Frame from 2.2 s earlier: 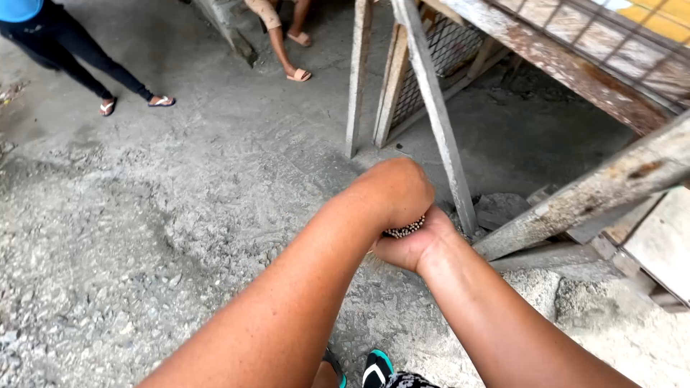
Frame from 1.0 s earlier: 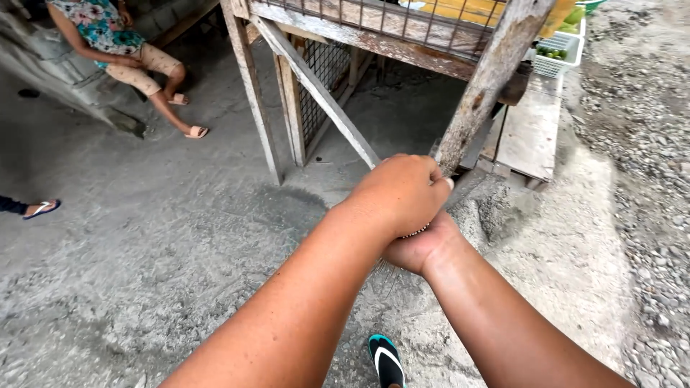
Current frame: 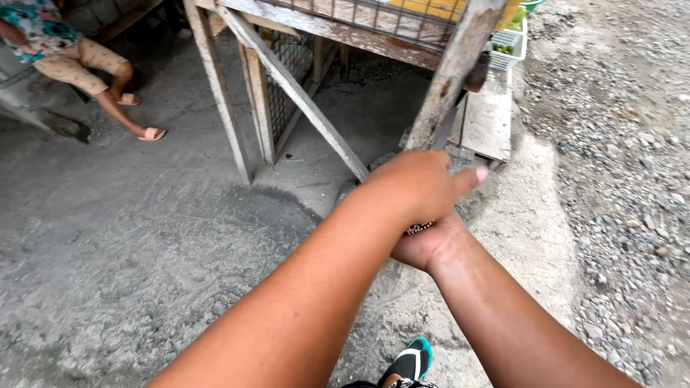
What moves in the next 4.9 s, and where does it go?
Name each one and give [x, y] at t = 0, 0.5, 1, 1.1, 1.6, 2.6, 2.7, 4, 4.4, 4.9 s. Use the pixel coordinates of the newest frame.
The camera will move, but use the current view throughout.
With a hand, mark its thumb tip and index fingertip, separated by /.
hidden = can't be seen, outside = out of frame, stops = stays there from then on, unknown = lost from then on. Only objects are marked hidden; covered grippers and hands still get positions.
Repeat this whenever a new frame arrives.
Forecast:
stick broom with green tie: [418, 228] [443, 262] [498, 222] [474, 264] [540, 223] [443, 254] [429, 255] [421, 190] [460, 206] [522, 220]
left hand: [485, 174]/[438, 170] [568, 156]/[508, 101] [621, 145]/[554, 91] [651, 149]/[586, 86] [649, 149]/[585, 101] [531, 175]/[489, 164] [499, 174]/[477, 162] [427, 149]/[425, 152] [468, 157]/[461, 165] [540, 175]/[530, 182]
right hand: [412, 176]/[373, 184] [468, 168]/[424, 159] [481, 181]/[451, 167] [496, 173]/[464, 163] [519, 184]/[494, 159] [466, 173]/[433, 169] [453, 171]/[424, 168] [387, 170]/[369, 160] [428, 178]/[405, 171] [496, 195]/[470, 179]

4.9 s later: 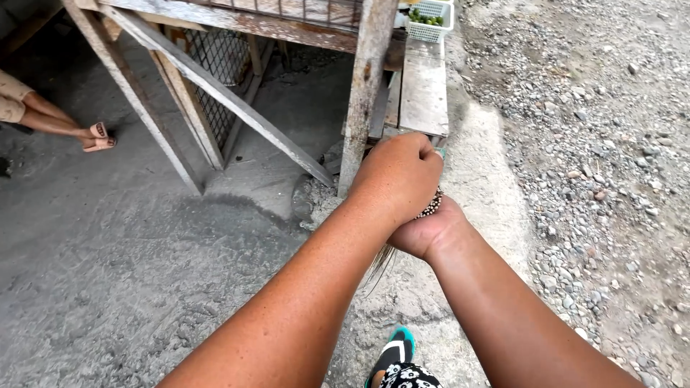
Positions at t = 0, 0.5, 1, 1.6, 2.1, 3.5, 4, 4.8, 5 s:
stick broom with green tie: [430, 206] [450, 220] [445, 209] [321, 260] [277, 284] [247, 252] [219, 210] [193, 176] [128, 261]
left hand: [435, 158]/[431, 166] [501, 135]/[494, 142] [485, 121]/[475, 130] [341, 150]/[340, 155] [296, 169]/[286, 175] [255, 136]/[238, 125] [242, 186]/[223, 144] [217, 214]/[190, 162] [221, 209]/[186, 157]
right hand: [407, 182]/[378, 169] [461, 154]/[437, 148] [446, 135]/[421, 136] [319, 164]/[290, 170] [267, 180]/[239, 189] [244, 155]/[212, 159] [207, 120]/[156, 158] outside/[41, 47] [20, 106]/[114, 106]

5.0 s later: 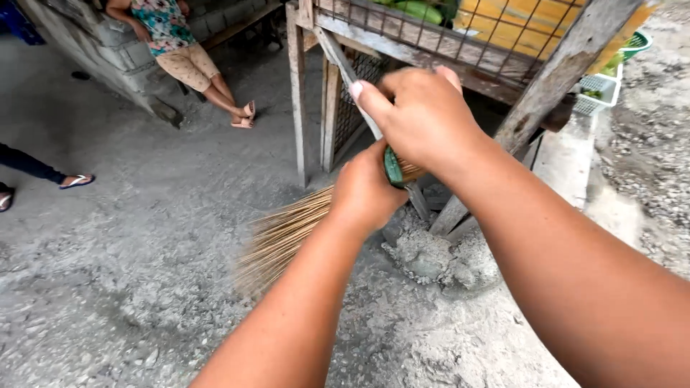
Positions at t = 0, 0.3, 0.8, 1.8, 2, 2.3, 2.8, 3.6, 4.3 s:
stick broom with green tie: [323, 207] [322, 199] [328, 202] [322, 201] [326, 203] [330, 199] [337, 198] [341, 216] [351, 201]
left hand: [402, 193]/[393, 145] [401, 187]/[396, 140] [402, 189]/[399, 150] [398, 185]/[397, 153] [409, 184]/[404, 146] [412, 189]/[407, 146] [412, 177]/[405, 134] [427, 194]/[423, 176] [439, 188]/[435, 147]
right hand: [355, 80]/[385, 95] [368, 86]/[393, 114] [352, 103]/[377, 114] [334, 76]/[365, 94] [339, 59]/[369, 60] [358, 44]/[379, 59] [393, 20]/[401, 15] [348, 122]/[374, 131] outside/[465, 48]

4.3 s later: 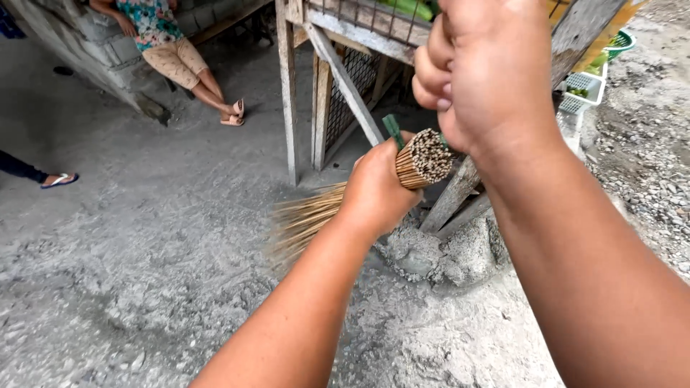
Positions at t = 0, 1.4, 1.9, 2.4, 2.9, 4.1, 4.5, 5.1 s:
stick broom with green tie: [336, 202] [399, 241] [404, 238] [398, 228] [402, 239] [456, 203] [545, 167] [578, 265]
left hand: [425, 188]/[420, 147] [457, 179]/[440, 141] [459, 168]/[433, 124] [462, 159]/[439, 126] [473, 170]/[449, 134] [505, 155]/[496, 107] [563, 193]/[564, 140] [646, 219]/[628, 176]
right hand: outside/[446, 47] [430, 46]/[433, 99] [437, 14]/[441, 81] [458, 19]/[455, 84] [487, 22]/[484, 91] [476, 177]/[436, 200] [523, 169]/[478, 167] [578, 207]/[551, 192]

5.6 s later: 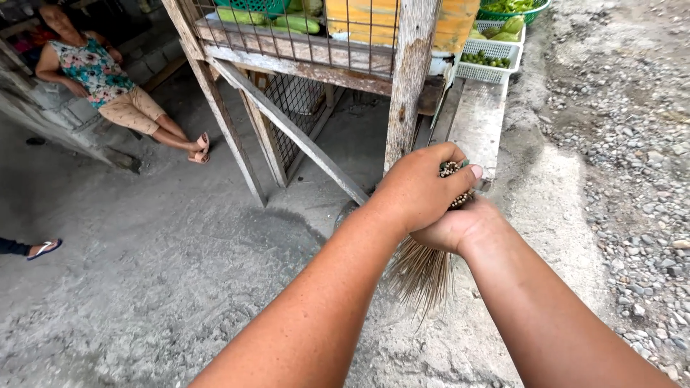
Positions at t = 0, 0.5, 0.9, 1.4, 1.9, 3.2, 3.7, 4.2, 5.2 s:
stick broom with green tie: [427, 253] [409, 274] [411, 280] [514, 271] [594, 264] [600, 267] [577, 279] [545, 288] [521, 282]
left hand: [480, 176]/[460, 165] [467, 197]/[457, 186] [486, 193]/[468, 191] [603, 182]/[582, 183] outside/[681, 175] outside/[689, 173] [682, 186]/[665, 188] [646, 197]/[634, 195] [611, 195]/[604, 199]
right hand: [439, 192]/[410, 177] [426, 199]/[401, 181] [432, 207]/[409, 189] [532, 206]/[501, 188] [607, 194]/[577, 171] [615, 182]/[589, 160] [584, 197]/[552, 179] [548, 201]/[521, 183] [528, 199]/[496, 191]

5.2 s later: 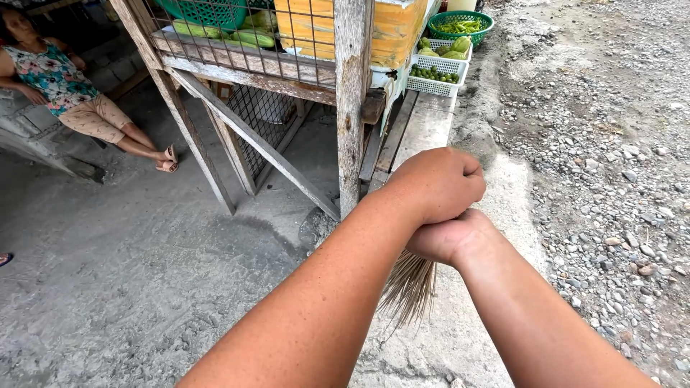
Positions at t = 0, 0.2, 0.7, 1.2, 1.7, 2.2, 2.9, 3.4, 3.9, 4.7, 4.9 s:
stick broom with green tie: [415, 267] [417, 263] [423, 257] [444, 255] [466, 254] [497, 254] [509, 241] [508, 203] [522, 168] [546, 132] [592, 117]
left hand: [475, 189]/[475, 194] [477, 181]/[476, 183] [478, 167]/[477, 171] [487, 175]/[491, 180] [509, 173]/[516, 180] [543, 171]/[548, 182] [558, 161]/[564, 172] [563, 129]/[570, 136] [571, 105]/[572, 102] [549, 89]/[546, 93] [554, 87]/[550, 93]
right hand: [424, 196]/[398, 189] [430, 195]/[400, 190] [439, 192]/[408, 179] [452, 189]/[426, 177] [474, 187]/[450, 174] [502, 192]/[477, 174] [514, 175]/[496, 160] [532, 161]/[522, 141] [547, 131]/[530, 114] [555, 122]/[543, 120] [601, 114]/[593, 114]

